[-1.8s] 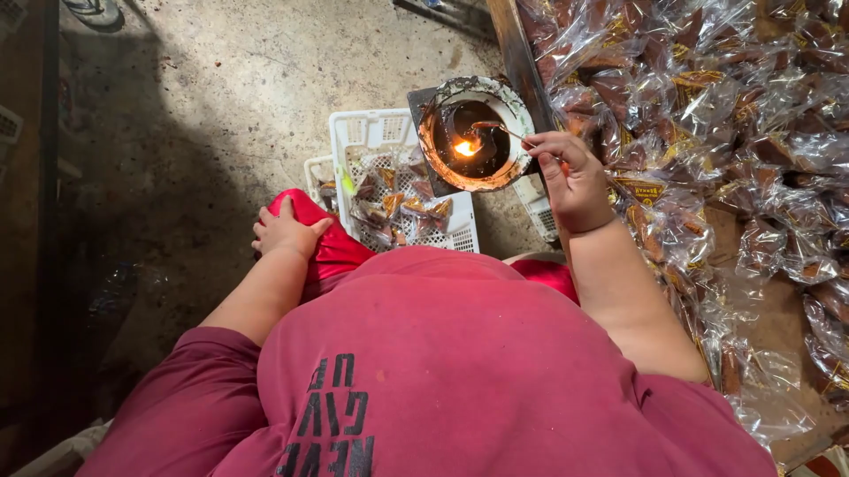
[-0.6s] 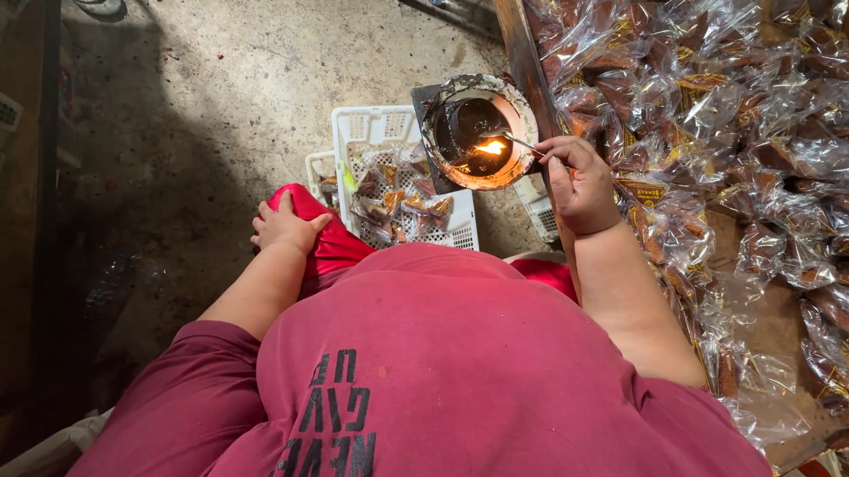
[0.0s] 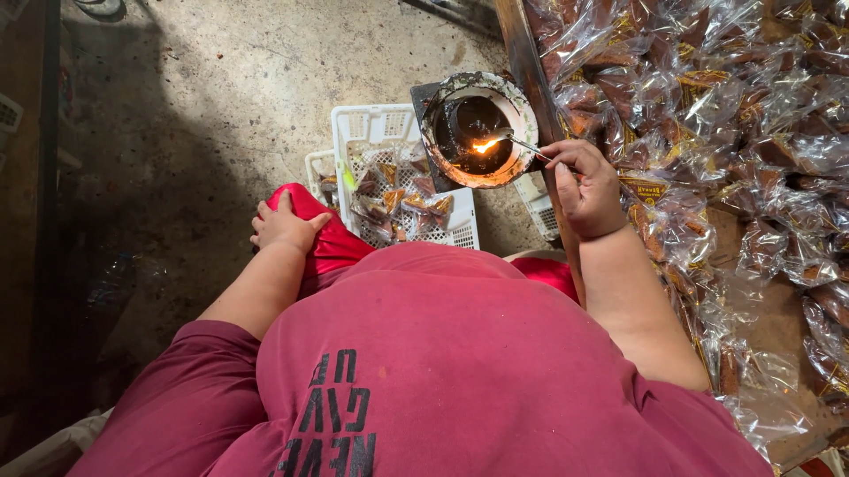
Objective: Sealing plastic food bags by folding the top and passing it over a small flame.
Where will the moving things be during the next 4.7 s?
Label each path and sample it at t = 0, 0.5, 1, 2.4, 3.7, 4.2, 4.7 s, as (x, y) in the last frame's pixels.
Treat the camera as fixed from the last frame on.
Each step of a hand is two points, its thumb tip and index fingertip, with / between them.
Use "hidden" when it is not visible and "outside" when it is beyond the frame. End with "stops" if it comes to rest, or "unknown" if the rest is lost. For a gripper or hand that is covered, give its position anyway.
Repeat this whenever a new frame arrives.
thin metal spoon: (521, 143) (519, 145) (521, 137) (522, 145) (536, 172) stops
clear bag with brown cake wedge: hidden hidden hidden hidden hidden (686, 162) (688, 193)
right hand: (560, 161)/(549, 170) (557, 163)/(547, 171) (565, 156)/(553, 167) (563, 159)/(547, 150) (608, 182)/(636, 162) (613, 197)/(632, 166) (672, 183)/(700, 187)

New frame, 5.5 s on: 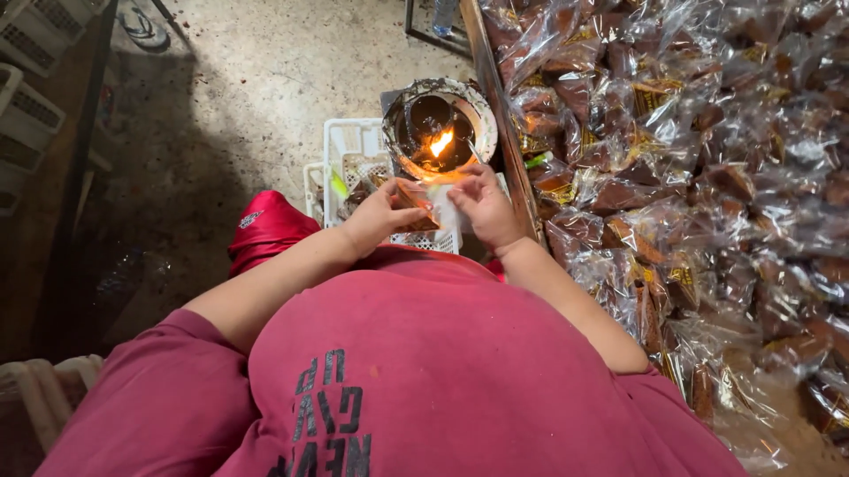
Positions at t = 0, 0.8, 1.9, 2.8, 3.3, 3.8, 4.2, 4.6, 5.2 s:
clear bag with brown cake wedge: hidden hidden hidden (438, 208) (432, 206) (424, 203) (426, 205) (429, 208) (432, 226)
left hand: (428, 211)/(423, 193) (444, 210)/(440, 210) (416, 205)/(412, 205) (449, 230)/(449, 185) (431, 212)/(427, 191) (422, 212)/(412, 188) (415, 200)/(412, 194) (415, 203)/(412, 198) (421, 210)/(417, 209)
right hand: (454, 189)/(458, 174) (490, 165)/(488, 164) (491, 179)/(492, 180) (454, 205)/(454, 188) (449, 205)/(462, 177) (453, 197)/(458, 193) (452, 199)/(453, 196) (453, 196)/(451, 170) (451, 202)/(468, 161)

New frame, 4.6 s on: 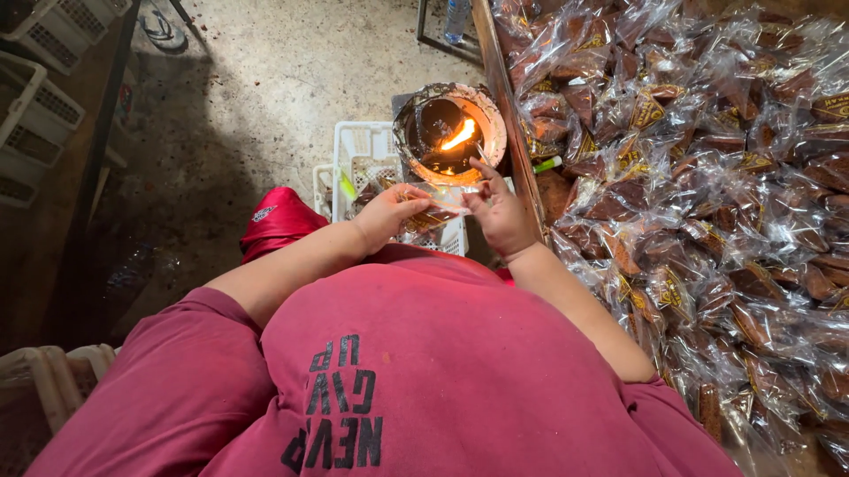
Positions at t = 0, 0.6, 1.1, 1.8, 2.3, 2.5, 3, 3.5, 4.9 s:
clear bag with brown cake wedge: (438, 208) (440, 227) (440, 217) (440, 196) (438, 216) (424, 224) (422, 233) hidden hidden
clear bag with brown cake wedge: hidden hidden hidden hidden hidden hidden (570, 171) (441, 211) (447, 211)
left hand: (424, 203)/(421, 199) (430, 210)/(425, 209) (448, 247)/(446, 207) (453, 203)/(456, 205) (444, 213)/(438, 184) (429, 210)/(415, 193) (424, 208)/(418, 200) (435, 214)/(437, 195) (459, 212)/(453, 216)
right hand: (462, 196)/(461, 170) (460, 203)/(478, 162) (470, 193)/(466, 197) (487, 178)/(481, 175) (449, 211)/(451, 215) (498, 188)/(502, 187) (579, 165)/(580, 155) (461, 202)/(491, 155) (473, 183)/(468, 180)

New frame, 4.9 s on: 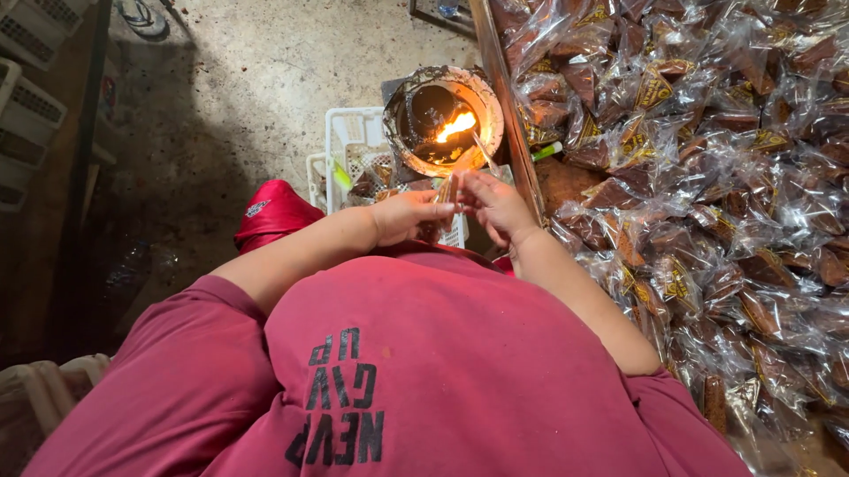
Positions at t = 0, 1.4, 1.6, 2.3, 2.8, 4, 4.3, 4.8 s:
clear bag with brown cake wedge: (444, 203) (416, 208) hidden hidden hidden hidden hidden hidden
clear bag with brown cake wedge: hidden hidden (625, 147) (439, 195) (434, 197) (439, 205) (426, 188) (422, 185)
left hand: (457, 205)/(451, 209) (409, 189)/(378, 169) (417, 196)/(410, 182) (427, 201)/(423, 175) (414, 179)/(413, 185) (430, 199)/(413, 167) (429, 199)/(408, 156) (430, 198)/(415, 163)
right hand: (470, 175)/(465, 172) (594, 171)/(648, 143) (604, 170)/(650, 143) (489, 173)/(493, 154) (453, 192)/(457, 194) (462, 183)/(466, 184) (460, 185)/(461, 188) (453, 190)/(456, 192)

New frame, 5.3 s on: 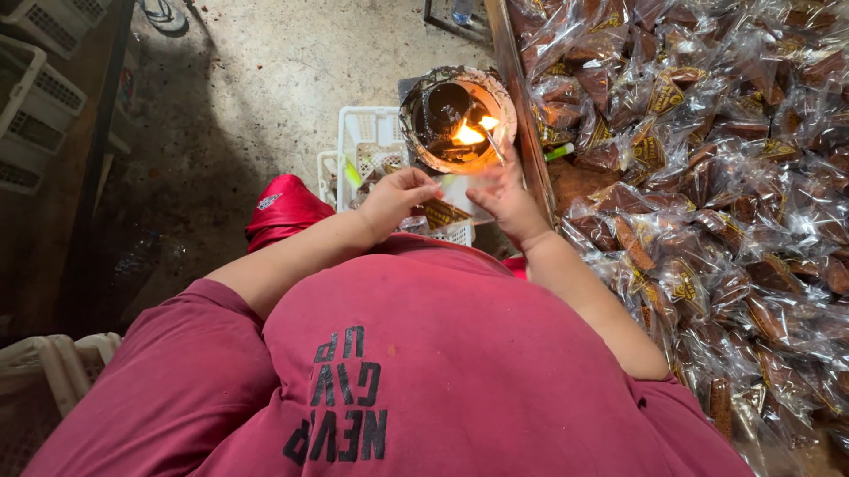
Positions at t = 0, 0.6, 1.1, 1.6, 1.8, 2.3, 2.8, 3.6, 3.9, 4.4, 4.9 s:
clear bag with brown cake wedge: (444, 211) (453, 206) (440, 184) (445, 191) (449, 206) (433, 216) hidden hidden hidden hidden hidden
clear bag with brown cake wedge: hidden hidden hidden hidden hidden hidden (590, 166) (450, 201) (437, 205) (454, 194) (437, 184)
left hand: (439, 189)/(434, 185) (454, 227)/(451, 202) (453, 178)/(447, 189) (447, 194)/(441, 171) (451, 202)/(451, 186) (429, 193)/(418, 181) (436, 195)/(434, 180) (447, 194)/(449, 161) (444, 203)/(442, 168) (437, 195)/(452, 165) (429, 176)/(424, 165)
right hand: (470, 186)/(501, 142) (491, 178)/(484, 179) (511, 159)/(505, 159) (476, 180)/(480, 188) (459, 193)/(462, 203) (593, 197)/(594, 180) (581, 185)/(596, 166) (487, 178)/(487, 155) (464, 190)/(465, 184) (450, 210)/(451, 185) (485, 171)/(486, 170)

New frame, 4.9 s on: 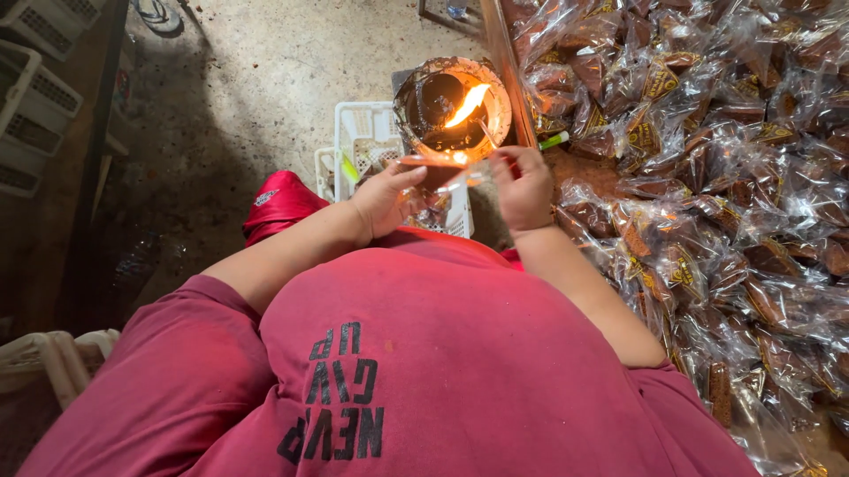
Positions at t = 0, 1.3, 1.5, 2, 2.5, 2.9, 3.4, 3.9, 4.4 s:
clear bag with brown cake wedge: (436, 176) (439, 185) (435, 189) (444, 205) (434, 191) (440, 196) (437, 169) (441, 188) (428, 203)
left hand: (428, 168)/(423, 158) (434, 175)/(433, 168) (426, 160)/(433, 163) (437, 179)/(432, 183) (420, 167)/(419, 170) (456, 212)/(448, 197) (451, 163)/(445, 173) (445, 182)/(439, 160) (416, 174)/(393, 161)
right hand: (483, 162)/(484, 161) (460, 181)/(471, 179) (461, 167)/(469, 176) (476, 171)/(472, 152) (466, 185)/(465, 186) (511, 148)/(507, 158) (505, 154)/(504, 151) (468, 181)/(471, 184) (556, 145)/(574, 129)

